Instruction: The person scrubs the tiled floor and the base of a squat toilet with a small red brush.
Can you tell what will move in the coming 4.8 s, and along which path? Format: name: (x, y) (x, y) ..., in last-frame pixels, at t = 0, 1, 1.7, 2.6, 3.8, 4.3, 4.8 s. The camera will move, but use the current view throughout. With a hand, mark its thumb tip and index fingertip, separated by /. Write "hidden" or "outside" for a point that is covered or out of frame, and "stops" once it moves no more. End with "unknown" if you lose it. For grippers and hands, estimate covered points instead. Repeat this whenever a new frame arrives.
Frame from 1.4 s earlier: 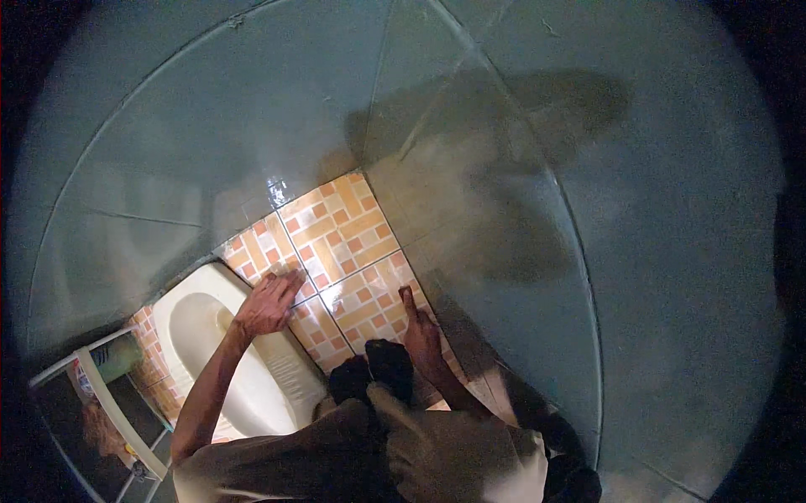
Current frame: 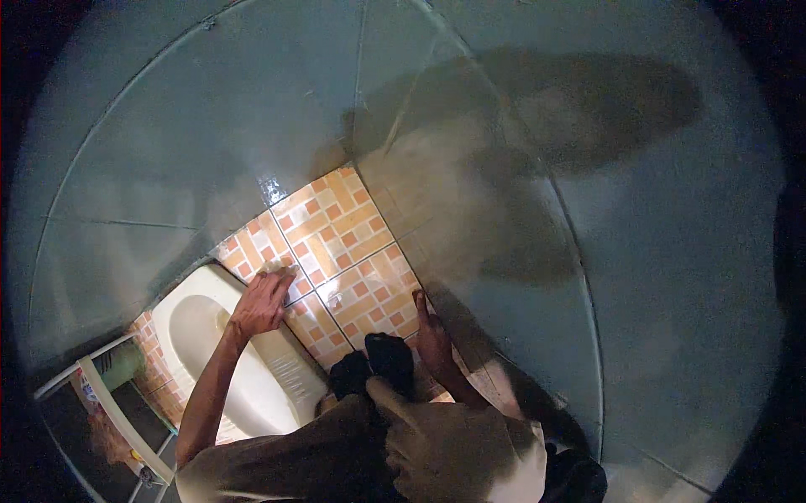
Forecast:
small red scrub brush: (419, 301) (355, 182) (401, 269) (352, 178) (363, 246) (351, 181) (330, 200)
right hand: (422, 328)/(425, 292) (354, 198)/(359, 173) (404, 298)/(404, 257) (351, 199)/(358, 166) (372, 273)/(368, 233) (353, 202)/(357, 171) (331, 221)/(332, 187)

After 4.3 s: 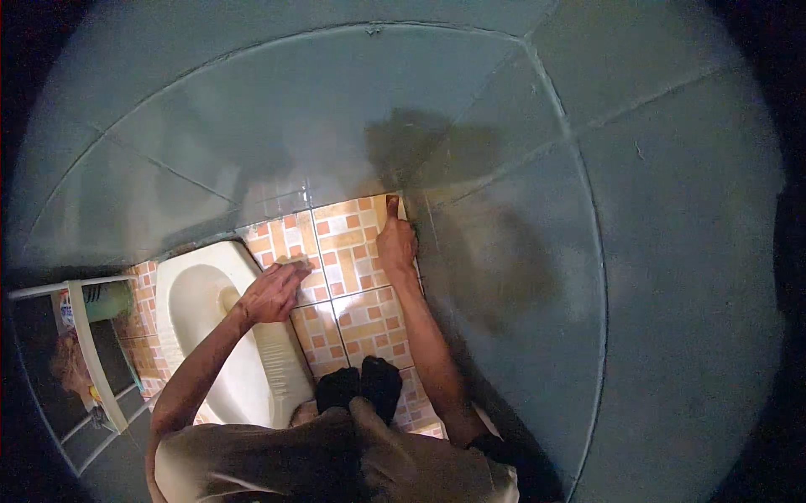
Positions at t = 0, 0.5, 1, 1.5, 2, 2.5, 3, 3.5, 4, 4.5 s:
small red scrub brush: (392, 206) (367, 219) (309, 246) (382, 207) (388, 222) (390, 238) (384, 202) (391, 235) (389, 215) (391, 204)
right hand: (388, 227)/(400, 199) (362, 238)/(373, 207) (321, 267)/(312, 234) (381, 227)/(385, 195) (385, 244)/(392, 213) (390, 262)/(394, 230) (383, 212)/(391, 208) (387, 249)/(397, 237) (383, 224)/(391, 220) (376, 214)/(376, 217)

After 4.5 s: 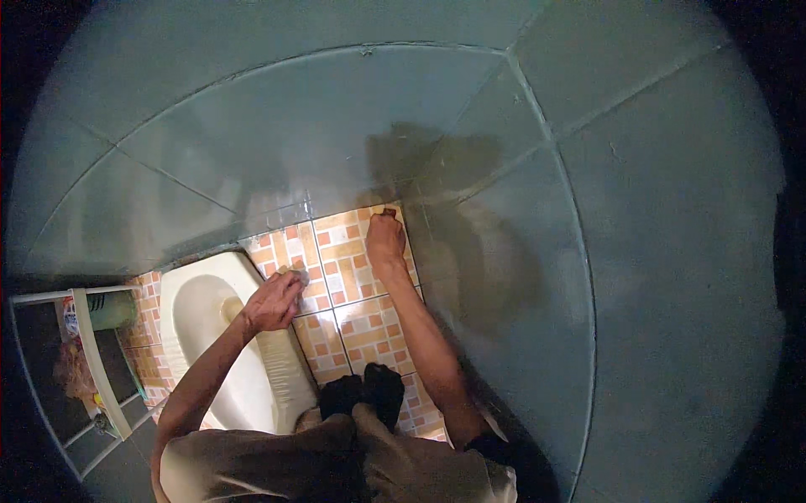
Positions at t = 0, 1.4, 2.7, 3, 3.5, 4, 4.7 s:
small red scrub brush: (388, 214) (394, 243) (383, 230) (387, 209) (388, 239) (385, 210) (385, 227)
right hand: (374, 224)/(374, 226) (381, 250)/(387, 245) (377, 239)/(383, 235) (379, 220)/(382, 221) (378, 246)/(384, 246) (377, 220)/(379, 223) (377, 238)/(377, 243)

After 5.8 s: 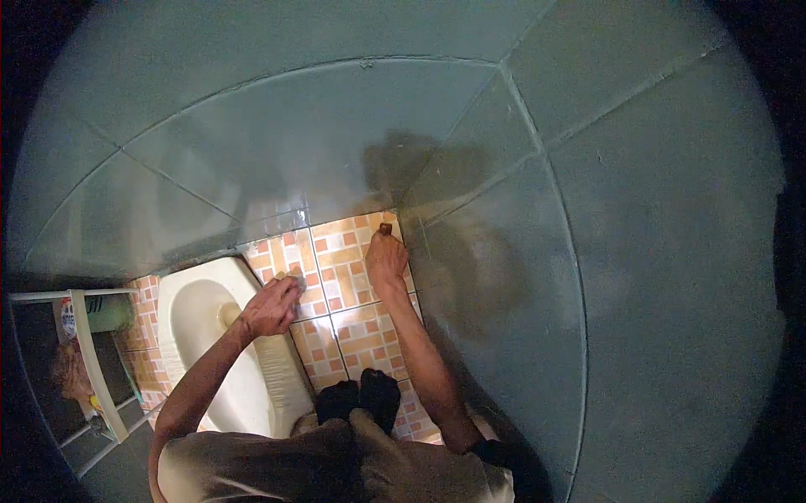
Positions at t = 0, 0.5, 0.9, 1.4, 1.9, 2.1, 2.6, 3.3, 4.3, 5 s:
small red scrub brush: (385, 230) (384, 240) (386, 243) (390, 226) (388, 243) (391, 218) (388, 248) (387, 220) (391, 220) (389, 238)
right hand: (378, 239)/(386, 235) (381, 247)/(387, 245) (380, 249)/(388, 247) (385, 236)/(390, 232) (383, 256)/(392, 242) (383, 231)/(390, 223) (385, 261)/(396, 243) (383, 230)/(394, 221) (385, 231)/(396, 218) (385, 252)/(395, 231)

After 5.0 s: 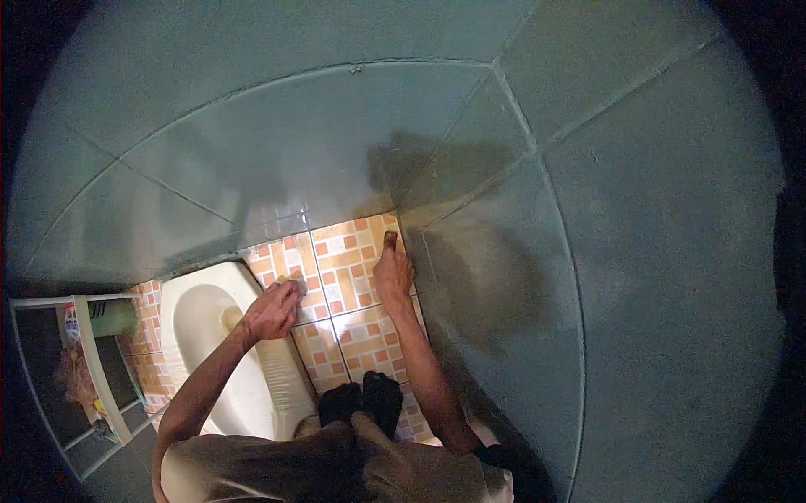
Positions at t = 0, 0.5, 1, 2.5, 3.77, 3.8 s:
right hand: (387, 254)/(397, 232) (386, 257)/(395, 236) (385, 251)/(395, 229) (386, 258)/(394, 233) (388, 271)/(399, 242) (387, 267)/(398, 239)

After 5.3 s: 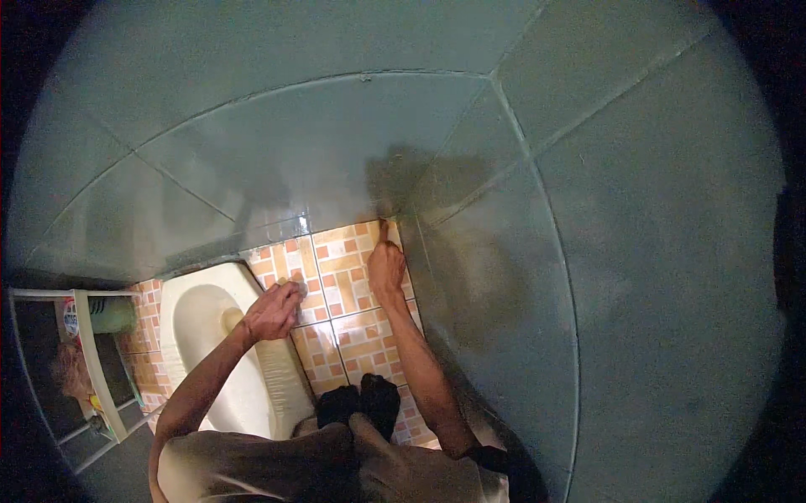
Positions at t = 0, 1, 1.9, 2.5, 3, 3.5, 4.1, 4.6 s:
small red scrub brush: (383, 231) (389, 232) (393, 231) (388, 230) (390, 230) (383, 229) (357, 232) (384, 228)
right hand: (381, 247)/(387, 221) (385, 247)/(389, 220) (388, 247)/(391, 220) (389, 247)/(390, 220) (391, 246)/(391, 220) (387, 247)/(388, 224) (370, 244)/(356, 227) (381, 239)/(390, 225)

